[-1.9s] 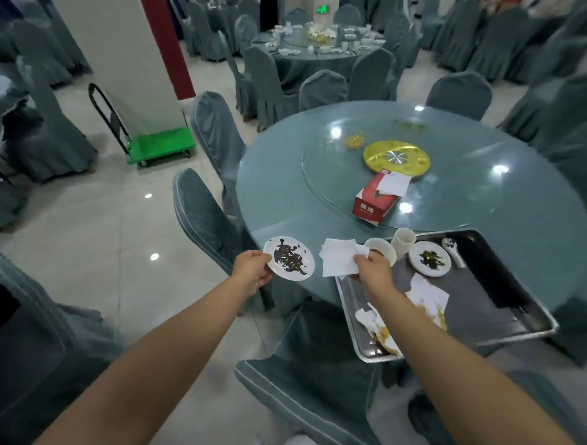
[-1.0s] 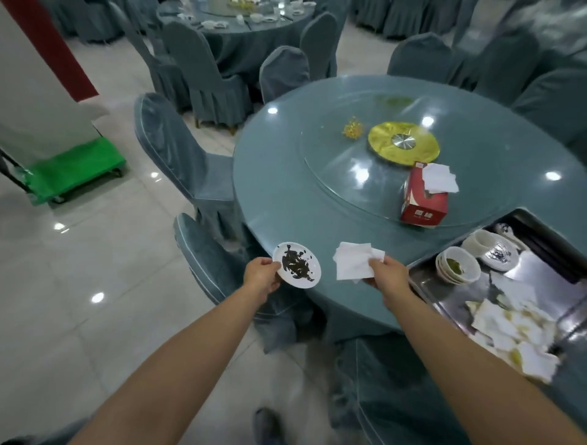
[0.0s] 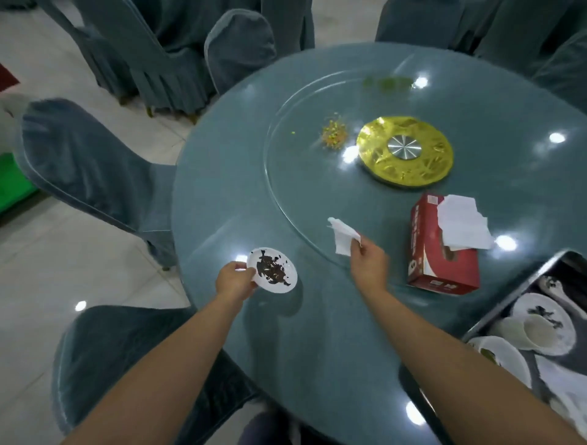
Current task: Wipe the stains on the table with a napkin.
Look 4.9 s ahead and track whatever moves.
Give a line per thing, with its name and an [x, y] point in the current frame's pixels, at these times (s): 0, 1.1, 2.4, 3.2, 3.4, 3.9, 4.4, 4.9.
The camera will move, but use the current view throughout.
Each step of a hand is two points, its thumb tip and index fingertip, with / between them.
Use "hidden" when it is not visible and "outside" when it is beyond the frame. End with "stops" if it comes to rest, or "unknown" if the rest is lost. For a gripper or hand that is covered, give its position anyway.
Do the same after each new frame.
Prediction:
small white plate with dark scraps: [272, 270] [276, 246] stops
white paper napkin: [344, 236] [333, 232] [354, 234] [371, 185] [331, 171] [311, 179] [354, 189] [358, 166]
pile of yellow-green food scraps: [334, 134] [334, 134] [334, 134] [334, 134] [334, 134] [334, 134] [387, 197] [394, 190]
left hand: [252, 274]/[250, 269] [246, 253]/[248, 235] [246, 251]/[249, 234] [311, 212]/[293, 191] [317, 223]/[296, 197] [323, 226]/[299, 201] stops
right hand: [356, 244]/[352, 238] [347, 260]/[331, 244] [354, 257]/[345, 239] [380, 209]/[374, 189] [343, 191]/[330, 175] [317, 191]/[308, 187] [357, 203]/[350, 193] [368, 184]/[358, 168]

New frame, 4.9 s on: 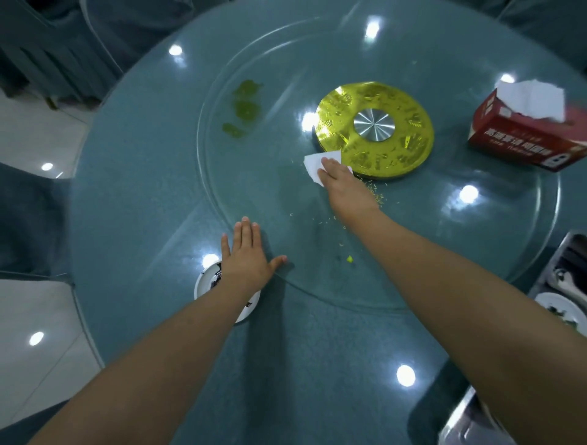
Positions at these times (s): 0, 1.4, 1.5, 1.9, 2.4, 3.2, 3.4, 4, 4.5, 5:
white paper napkin: [323, 166] [353, 184] [355, 175] [369, 164] [340, 184] [318, 133] [318, 131] [320, 158] [323, 198] [389, 176]
pile of yellow-green food scraps: [374, 194] [342, 210] [354, 210] [354, 210] [342, 212] [344, 209] [344, 209] [344, 209] [365, 203] [361, 214]
left hand: [284, 253]/[252, 221] [276, 247]/[246, 215] [276, 248]/[246, 215] [277, 249]/[247, 216] [277, 249]/[248, 216] [263, 239]/[238, 204] [262, 237]/[237, 202] [266, 239]/[240, 206] [275, 246]/[245, 213] [285, 253]/[254, 222]
right hand: [340, 189]/[323, 168] [364, 208]/[351, 195] [371, 200]/[356, 182] [384, 186]/[372, 165] [356, 205]/[337, 190] [323, 145]/[316, 133] [320, 152]/[315, 142] [330, 176]/[323, 174] [337, 214]/[321, 209] [401, 189]/[395, 177]

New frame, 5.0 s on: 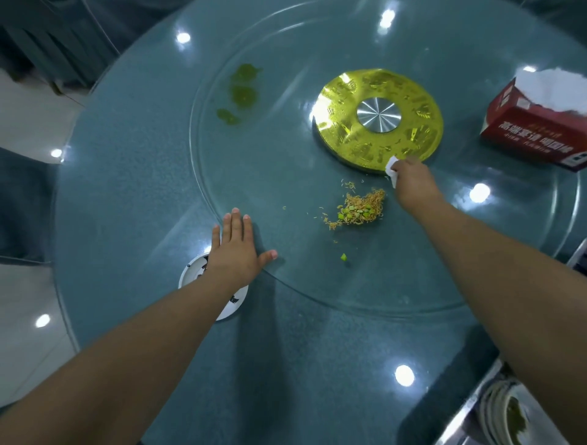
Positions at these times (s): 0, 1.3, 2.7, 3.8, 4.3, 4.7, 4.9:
small white plate with dark scraps: [213, 287] [213, 287] [243, 292] [243, 293] [242, 282] stops
white paper napkin: [392, 170] [324, 224] [346, 218] [254, 255] [304, 204] [335, 160] [348, 157]
pile of yellow-green food scraps: [360, 210] [315, 240] [312, 242] [247, 281] [242, 272] stops
left hand: [275, 249]/[244, 214] [289, 262]/[255, 227] [208, 303]/[211, 300] [214, 305]/[217, 307] [204, 297]/[207, 297] [205, 242]/[209, 227] [222, 224]/[229, 205]
right hand: [404, 184]/[397, 171] [334, 252]/[316, 235] [346, 245]/[334, 227] [270, 285]/[243, 268] [312, 232]/[294, 208] [335, 184]/[326, 166] [350, 183]/[340, 167]

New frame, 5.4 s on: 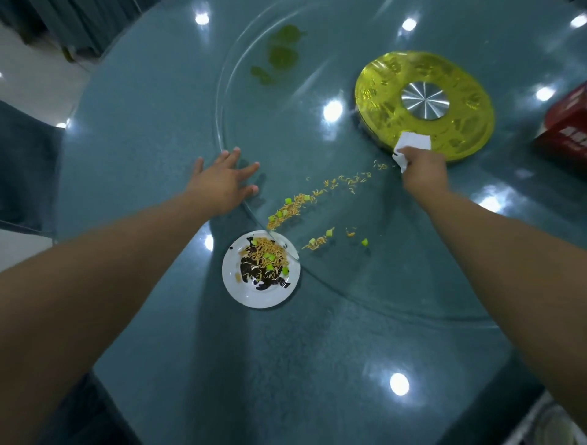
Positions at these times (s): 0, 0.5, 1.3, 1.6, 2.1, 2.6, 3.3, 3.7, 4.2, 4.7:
small white plate with dark scraps: [261, 269] [261, 269] [261, 269] [261, 269] [261, 269] [261, 269] [261, 269] [261, 269] [265, 266] [274, 277]
white paper napkin: [411, 148] [359, 169] [287, 209] [268, 219] [295, 185] [262, 231] [415, 238] [358, 240] [375, 251] [364, 240]
pile of yellow-green food scraps: [267, 254] [267, 254] [260, 266] [246, 290] stops
left hand: [254, 185]/[255, 161] [264, 200]/[263, 176] [253, 199]/[265, 178] [251, 196]/[263, 175] [252, 198]/[264, 175] [252, 198]/[261, 174] [295, 238]/[302, 213] [296, 236]/[303, 211] [217, 260]/[217, 267] [225, 285]/[240, 283]
right hand: [406, 166]/[399, 154] [367, 196]/[350, 180] [299, 244]/[276, 222] [285, 249]/[261, 229] [307, 215]/[286, 194] [286, 262]/[257, 244] [408, 270]/[393, 250] [363, 284]/[339, 253] [380, 293]/[358, 258] [368, 281]/[347, 249]

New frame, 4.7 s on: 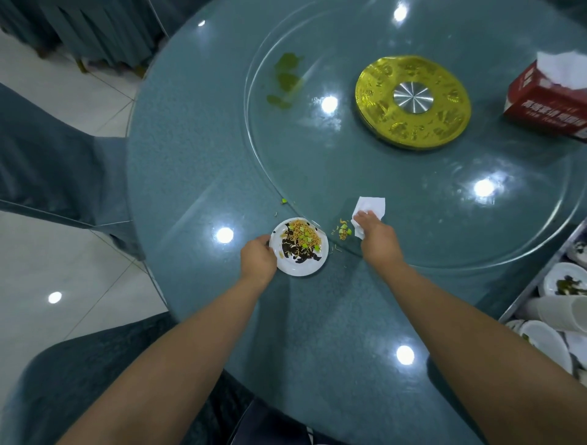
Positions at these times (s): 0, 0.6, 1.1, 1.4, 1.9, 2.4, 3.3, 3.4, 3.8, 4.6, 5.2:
small white plate with dark scraps: [299, 247] [311, 254] [303, 254] [301, 254] [277, 263] [275, 274] stops
white paper napkin: [369, 211] [326, 219] [354, 201] [326, 212] [272, 206] [267, 189] [294, 221] [302, 226] [327, 256] [371, 276] [338, 251]
left hand: [267, 250]/[277, 249] [280, 255]/[290, 250] [266, 255]/[280, 248] [264, 257]/[277, 249] [237, 254]/[242, 265] [210, 253]/[211, 237] [206, 252]/[210, 238] [206, 250]/[210, 240] [226, 243]/[227, 236] [235, 261]/[236, 250] [230, 269]/[231, 257]
right hand: [374, 241]/[356, 219] [343, 249]/[317, 233] [365, 227]/[346, 207] [340, 246]/[318, 224] [289, 233]/[265, 216] [268, 217]/[264, 190] [293, 251]/[294, 225] [300, 255]/[301, 232] [321, 284]/[324, 268] [369, 307]/[363, 276] [335, 282]/[329, 254]

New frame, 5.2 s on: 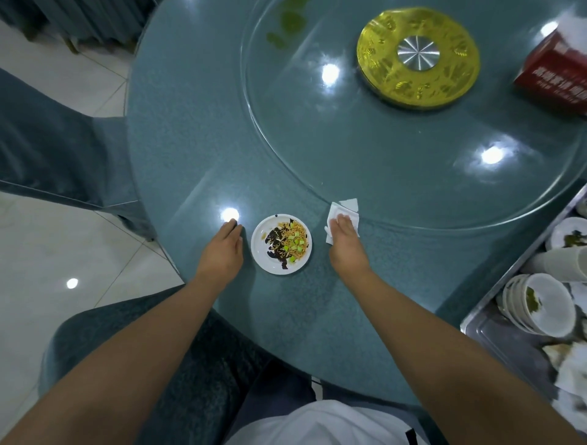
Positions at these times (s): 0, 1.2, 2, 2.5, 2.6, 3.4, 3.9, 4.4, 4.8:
white paper napkin: [343, 216] [330, 238] [288, 233] [327, 222] [346, 224] [338, 250] [342, 254] [313, 237] [291, 233]
crumpled white paper napkin: hidden [323, 268] [281, 249] [269, 262] [269, 262] [242, 248] [236, 257] [234, 254] [235, 249]
left hand: [238, 237]/[238, 227] [242, 244]/[247, 236] [239, 241]/[242, 233] [240, 238]/[243, 232] [243, 238]/[244, 232] [239, 261]/[241, 252] [246, 279]/[244, 269] [237, 270]/[237, 264] [239, 261]/[237, 258]
right hand: [341, 246]/[334, 219] [342, 268]/[326, 250] [294, 249]/[287, 237] [340, 242]/[331, 230] [358, 245]/[350, 233] [334, 267]/[333, 256] [342, 283]/[338, 264] [309, 250]/[307, 250] [297, 238]/[292, 237]

